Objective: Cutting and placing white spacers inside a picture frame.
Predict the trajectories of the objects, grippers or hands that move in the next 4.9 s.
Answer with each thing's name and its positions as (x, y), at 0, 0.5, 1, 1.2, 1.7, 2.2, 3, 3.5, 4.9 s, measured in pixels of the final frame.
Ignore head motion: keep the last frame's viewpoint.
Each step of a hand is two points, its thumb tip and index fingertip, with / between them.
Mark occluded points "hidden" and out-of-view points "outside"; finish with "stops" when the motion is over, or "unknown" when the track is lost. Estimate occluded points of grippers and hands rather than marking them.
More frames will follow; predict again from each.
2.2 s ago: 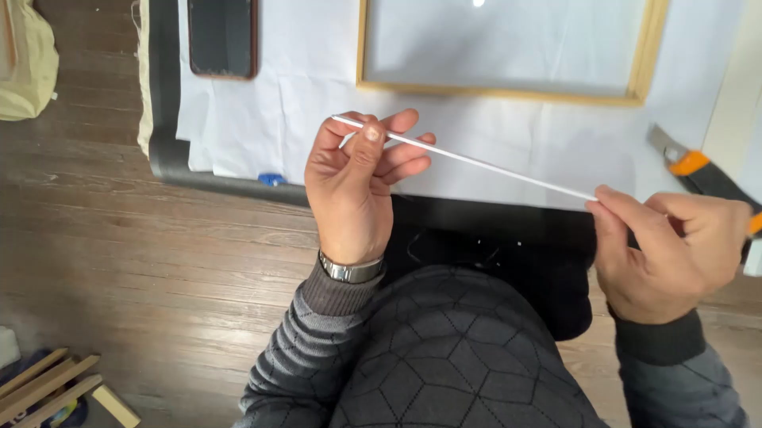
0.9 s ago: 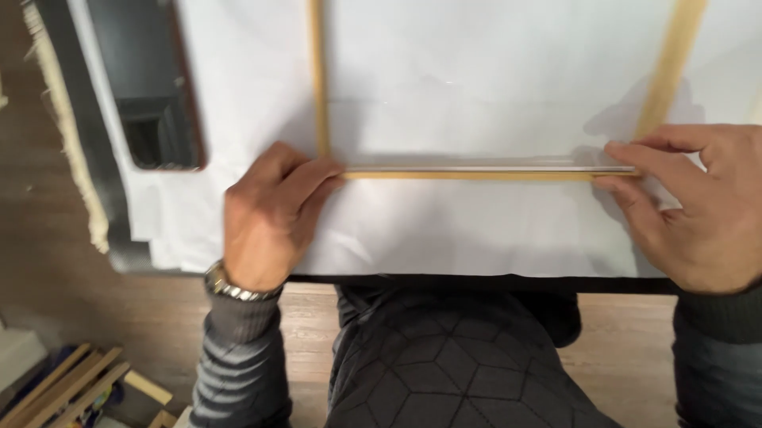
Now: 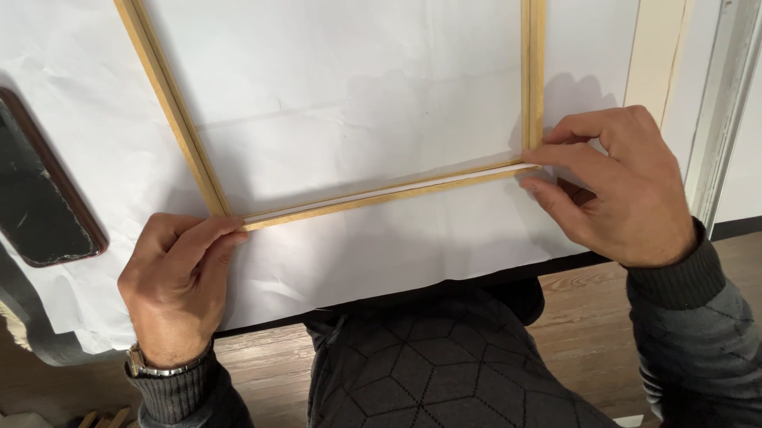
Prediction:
orange and black utility knife: (620, 210) (620, 210) (630, 203) (717, 209) (649, 268) (642, 270) (620, 259) (629, 262) (627, 258)
white spacer strip: (387, 190) (434, 216) (423, 263) (439, 241) (482, 236) (493, 241) (493, 246) (494, 247) (487, 246)
left hand: (238, 233)/(230, 217) (310, 283)/(300, 250) (499, 246)/(539, 213) (520, 226)/(556, 193) (563, 218)/(604, 192) (561, 211)/(609, 191) (561, 214)/(609, 191) stops
right hand: (528, 181)/(530, 152) (599, 163)/(604, 158) (600, 217)/(648, 174) (683, 205)/(729, 190) (615, 275)/(648, 239) (606, 285)/(636, 246) (583, 280)/(614, 235) (589, 282)/(618, 240) (588, 287)/(616, 240)

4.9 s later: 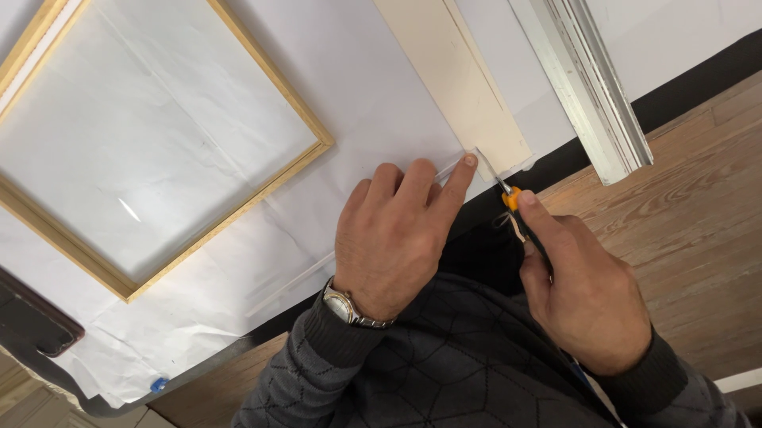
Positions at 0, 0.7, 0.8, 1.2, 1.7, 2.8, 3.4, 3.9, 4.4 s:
orange and black utility knife: (522, 218) (520, 218) (518, 217) (522, 223) (569, 159) hidden hidden (509, 124) (509, 124)
white spacer strip: (339, 250) (335, 251) (334, 252) (334, 252) (332, 250) (333, 118) (242, 191) (243, 208) (254, 213)
left hand: (430, 193)/(467, 154) (431, 198)/(464, 154) (430, 198)/(463, 154) (429, 198)/(462, 156) (419, 197)/(453, 162) (240, 245)/(215, 206) (170, 280)/(118, 276) (177, 275)/(161, 271) (184, 277)/(168, 272)
right hand: (529, 252)/(527, 194) (532, 252)/(527, 192) (534, 250)/(528, 192) (531, 253)/(528, 197) (563, 183)/(589, 128) (470, 65)/(457, 62) (369, 92)/(361, 85) (354, 166)/(316, 129) (357, 175)/(334, 149)

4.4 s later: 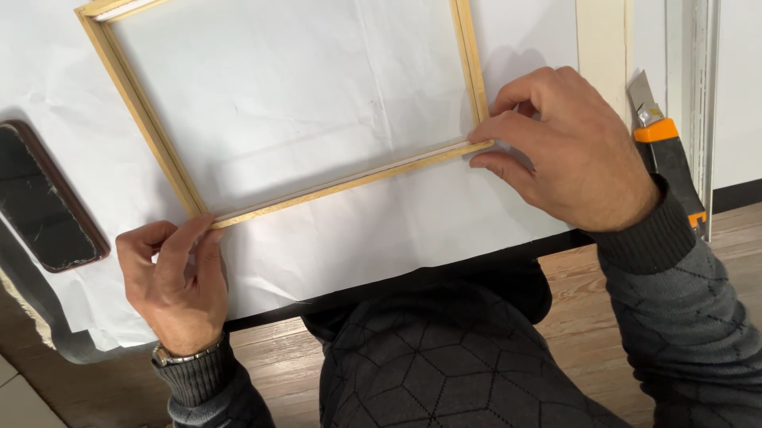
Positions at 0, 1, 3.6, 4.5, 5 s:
white spacer strip: (348, 180) (344, 188) hidden (406, 55) (406, 55)
white spacer strip: hidden hidden hidden (512, 30) (380, 220)
left hand: (218, 231)/(205, 221) (228, 234)/(187, 222) (274, 187)/(275, 170) (163, 116)/(145, 83) (301, 253)/(298, 241)
right hand: (477, 169)/(477, 139) (487, 155)/(492, 129) unknown

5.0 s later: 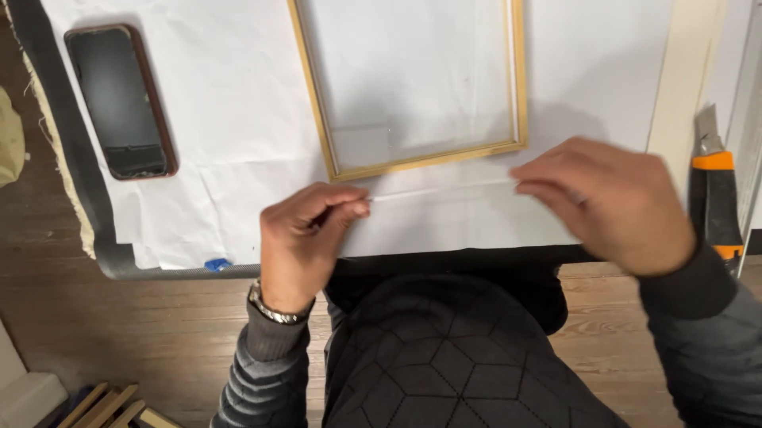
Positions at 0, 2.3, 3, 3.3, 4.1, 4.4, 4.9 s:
white spacer strip: hidden hidden (547, 108) (459, 147) (451, 187) (462, 204) (255, 381)
left hand: (362, 204)/(362, 193) (352, 167)/(326, 127) (341, 167)/(315, 133) (343, 166)/(313, 134) (349, 198)/(334, 163) (391, 206)/(399, 192) (281, 367)/(306, 353)

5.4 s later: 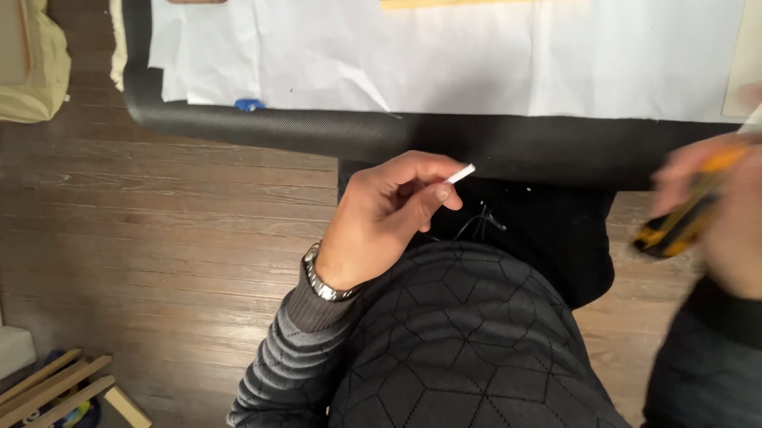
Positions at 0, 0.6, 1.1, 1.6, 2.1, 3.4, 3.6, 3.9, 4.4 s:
orange and black utility knife: (697, 200) (487, 204) (475, 202) (469, 214) (521, 234) (688, 151) (724, 143) (702, 249) (653, 217)
white spacer strip: (452, 178) (451, 200) (444, 202) (381, 233) (374, 234) hidden hidden (401, 172) (481, 148)
thin clear backing film: hidden hidden hidden hidden hidden (542, 149) (499, 149) stops
left hand: (442, 186)/(459, 167) (448, 215)/(460, 198) (445, 212)/(448, 201) (441, 214)/(445, 197) (444, 223)/(441, 195) unknown
right hand: (709, 158)/(663, 168) (484, 211)/(486, 211) (474, 212)/(478, 209) (467, 223)/(481, 224) (471, 212)/(472, 196) (651, 158)/(677, 166) (675, 159)/(713, 151) (655, 198)/(659, 156) (623, 155)/(617, 142)

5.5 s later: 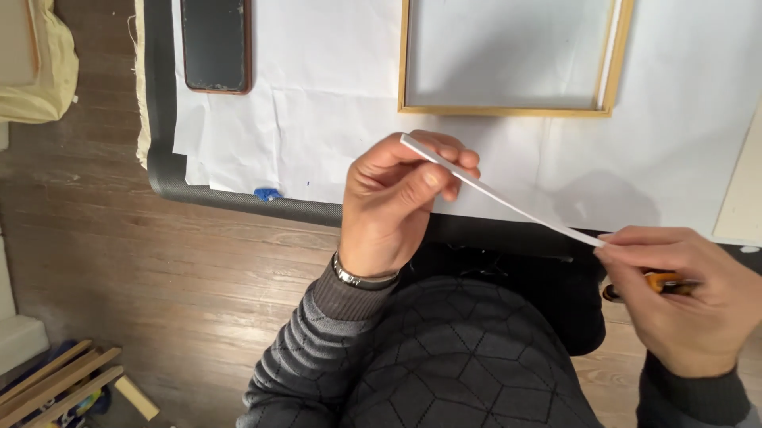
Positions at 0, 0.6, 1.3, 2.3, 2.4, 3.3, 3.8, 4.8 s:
orange and black utility knife: (655, 283) (541, 372) (518, 389) outside outside outside outside outside
white spacer strip: (498, 199) (405, 282) (382, 385) (361, 387) (361, 387) (364, 387) (361, 385) (368, 390)
left hand: (436, 169)/(444, 165) (390, 291)/(405, 281) (440, 390)/(448, 382) outside outside outside outside outside
right hand: (610, 251)/(613, 245) (613, 314)/(554, 303) (480, 376)/(480, 359) (447, 416)/(458, 408) (449, 417)/(458, 407) (447, 424)/(456, 410) (448, 419)/(456, 400) outside/(460, 404)

